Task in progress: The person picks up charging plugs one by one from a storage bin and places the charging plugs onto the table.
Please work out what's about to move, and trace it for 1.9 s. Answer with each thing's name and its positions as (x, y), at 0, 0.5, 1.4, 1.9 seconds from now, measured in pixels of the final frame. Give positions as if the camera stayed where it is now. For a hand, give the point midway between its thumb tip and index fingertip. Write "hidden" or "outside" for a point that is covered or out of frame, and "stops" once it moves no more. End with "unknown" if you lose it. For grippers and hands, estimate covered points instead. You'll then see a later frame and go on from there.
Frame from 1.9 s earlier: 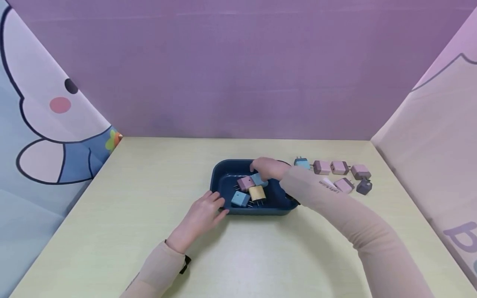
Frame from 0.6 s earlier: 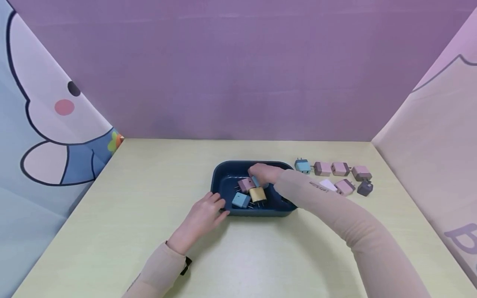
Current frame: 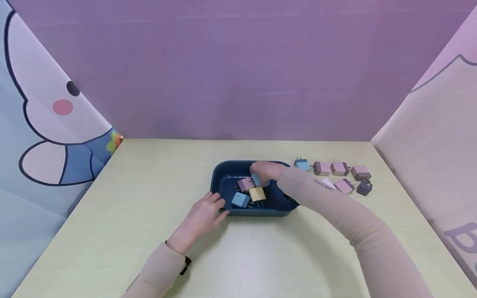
light blue charging plug: (258, 180) (261, 178) (274, 176) (285, 175)
right hand: (255, 180) (259, 177) (272, 176) (284, 174)

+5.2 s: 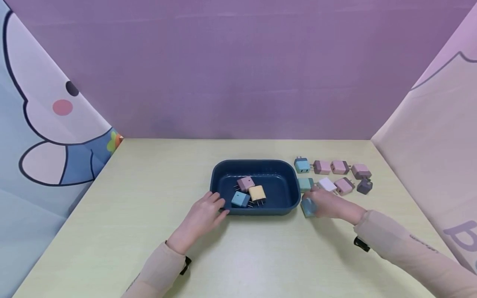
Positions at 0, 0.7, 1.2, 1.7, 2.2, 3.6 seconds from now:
right hand: (310, 207) (308, 207) (309, 206) (312, 199) (309, 192) (275, 175)

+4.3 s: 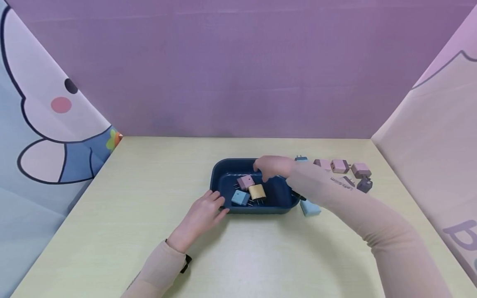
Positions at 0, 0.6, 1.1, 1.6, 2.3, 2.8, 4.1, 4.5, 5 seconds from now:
pink charging plug: (246, 182) (246, 182) (244, 183) (244, 183) (243, 181) (244, 178) (260, 183) (267, 185) (281, 187)
right hand: (257, 176) (243, 179) (239, 183) (241, 189) (241, 187) (242, 184) (257, 186) (266, 187) (280, 188)

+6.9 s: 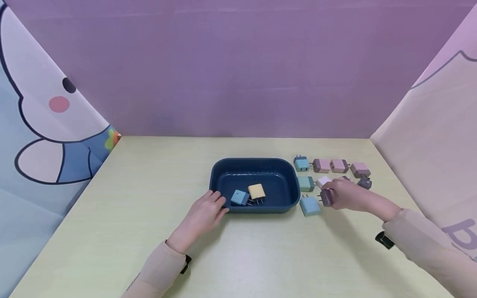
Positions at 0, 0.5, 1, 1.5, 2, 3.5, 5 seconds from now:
pink charging plug: (328, 197) (332, 200) (333, 202) (332, 205) (332, 206) stops
right hand: (326, 198) (330, 202) (332, 205) (331, 206) (331, 207) (329, 208) (312, 190)

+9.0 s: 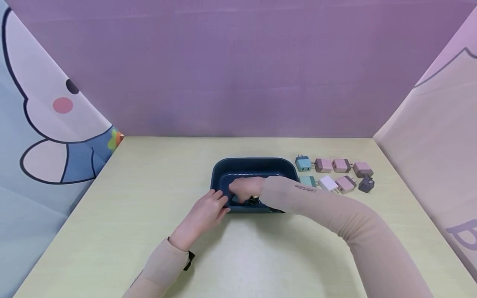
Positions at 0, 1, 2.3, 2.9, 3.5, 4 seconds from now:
blue charging plug: (237, 198) (242, 193) (276, 186) (299, 183) (319, 183) (332, 185)
right hand: (237, 201) (239, 194) (274, 189) (298, 184) (317, 185) (330, 189)

